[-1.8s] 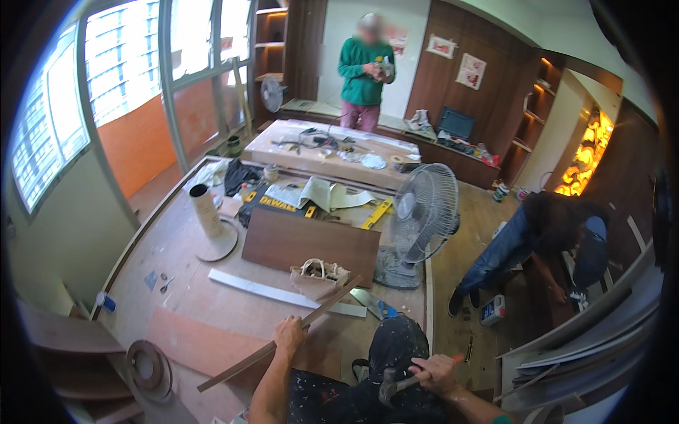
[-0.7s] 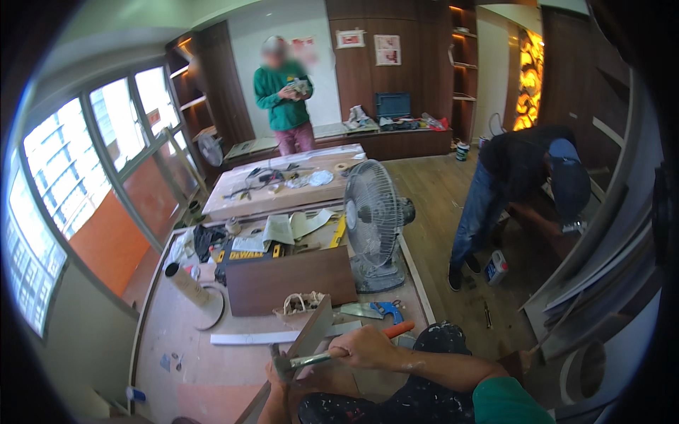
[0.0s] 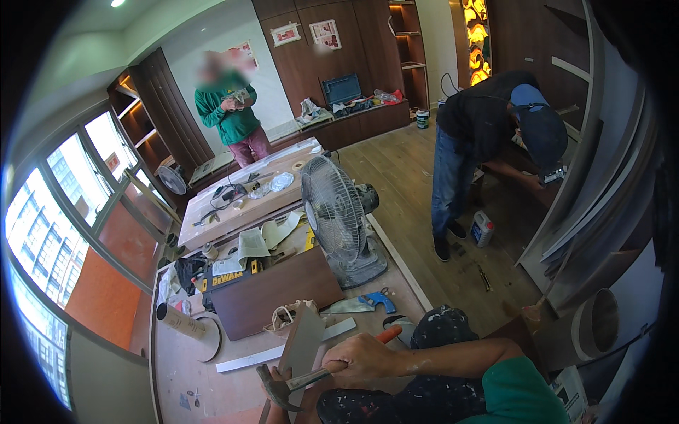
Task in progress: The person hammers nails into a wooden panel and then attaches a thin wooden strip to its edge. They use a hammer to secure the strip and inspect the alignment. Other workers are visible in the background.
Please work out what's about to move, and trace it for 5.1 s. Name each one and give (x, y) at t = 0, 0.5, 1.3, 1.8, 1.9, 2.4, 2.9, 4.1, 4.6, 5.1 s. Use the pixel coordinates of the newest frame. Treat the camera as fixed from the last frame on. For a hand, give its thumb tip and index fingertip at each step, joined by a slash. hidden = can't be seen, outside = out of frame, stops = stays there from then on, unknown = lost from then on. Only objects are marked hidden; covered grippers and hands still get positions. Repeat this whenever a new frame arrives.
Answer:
claw hammer with orange handle: (329, 369) (326, 364) (321, 349) (327, 343) (328, 343) (329, 335) (330, 331) (330, 337) (331, 328) (332, 331)
wooden panel with brown edge strip: (298, 357) (298, 355) (295, 362) (297, 376) (297, 380) (297, 368) (298, 366) (297, 372) (299, 363) (297, 366)
right hand: (330, 370)/(337, 365) (325, 365)/(327, 361) (320, 355)/(317, 346) (325, 349)/(316, 336) (326, 351)/(314, 336) (321, 344)/(333, 344) (320, 339)/(326, 338) (324, 344)/(322, 336) (323, 336)/(327, 335) (321, 339)/(331, 339)

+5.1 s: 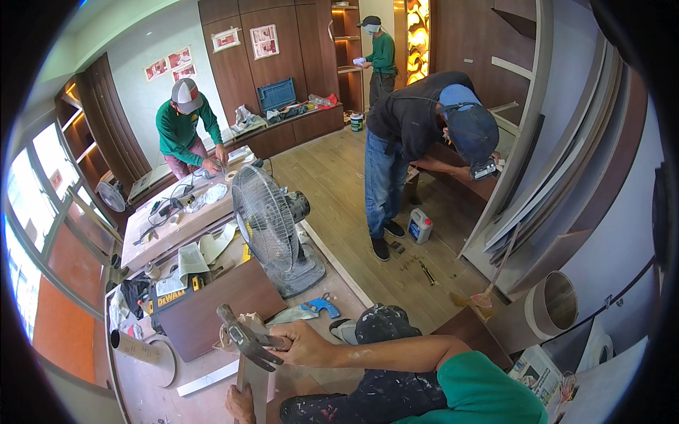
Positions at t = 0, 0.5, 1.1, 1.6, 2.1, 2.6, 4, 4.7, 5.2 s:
claw hammer with orange handle: (276, 342) (289, 329) (325, 294) (414, 306) (344, 340) (287, 324) (292, 316) (287, 333) (285, 351)
wooden panel with brown edge strip: (255, 379) (252, 379) (254, 392) (253, 394) (251, 397) (254, 395) (257, 404) stops
left hand: (249, 385)/(238, 387) (250, 385)/(241, 390) (251, 383)/(243, 388) (254, 379)/(246, 383) (247, 377)/(245, 387) (250, 378)/(248, 389) outside stops
right hand: (266, 352)/(276, 351) (274, 340)/(275, 337) (296, 301)/(294, 300) (388, 312)/(395, 310) (328, 340)/(326, 342) (269, 323)/(275, 322) (272, 315)/(281, 317) (275, 334)/(283, 334) (268, 353)/(276, 351)

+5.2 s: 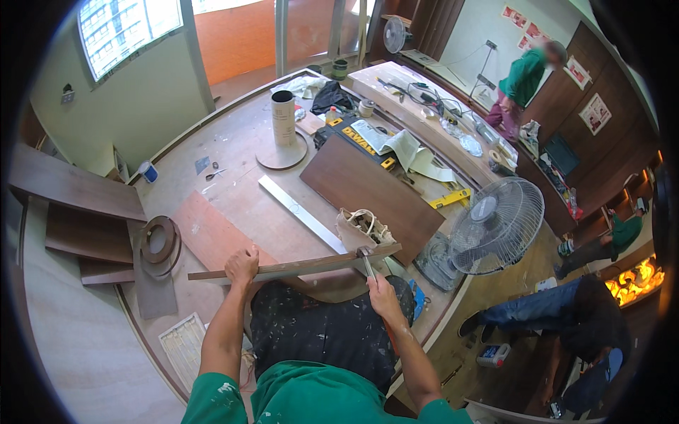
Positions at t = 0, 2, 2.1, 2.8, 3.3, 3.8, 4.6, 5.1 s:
claw hammer with orange handle: (378, 293) (380, 293) (387, 291) (407, 284) (381, 352) (363, 371) (358, 364) (358, 364)
wooden panel with brown edge strip: (293, 270) (293, 270) (293, 269) (297, 268) (308, 264) (300, 265) (305, 267) (304, 261)
right hand: (370, 276)/(373, 281) (373, 274)/(373, 282) (383, 272)/(383, 280) (400, 263)/(397, 272) (370, 345)/(374, 339) (349, 364)/(355, 355) (373, 272)/(389, 245) (362, 264)/(375, 243)

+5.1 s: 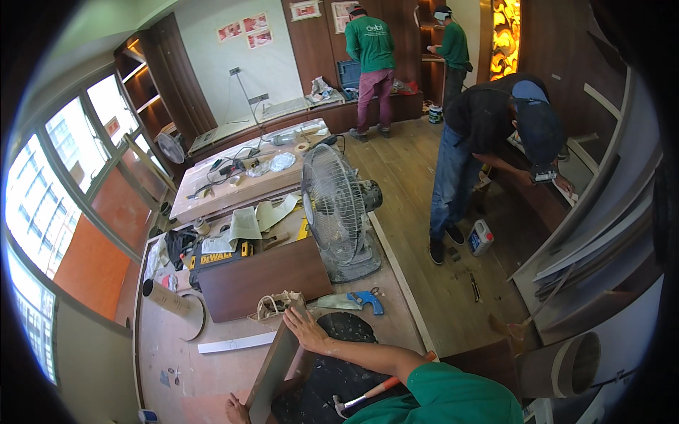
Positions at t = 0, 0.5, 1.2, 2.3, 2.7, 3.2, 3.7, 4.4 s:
wooden panel with brown edge strip: (272, 371) (282, 361) stops
left hand: (237, 391)/(238, 399) (275, 367)/(267, 364) (274, 371)/(265, 369) (277, 373)/(272, 372) (274, 371)/(270, 372) (271, 377)/(268, 378) (268, 376)/(265, 377) (237, 388)/(243, 400)
right hand: (299, 334)/(287, 315) (299, 335)/(287, 315) (302, 322)/(293, 303) (288, 348)/(284, 338) (287, 347)/(285, 337) (289, 350)/(283, 340) (281, 354)/(273, 344) (333, 392)/(329, 380)

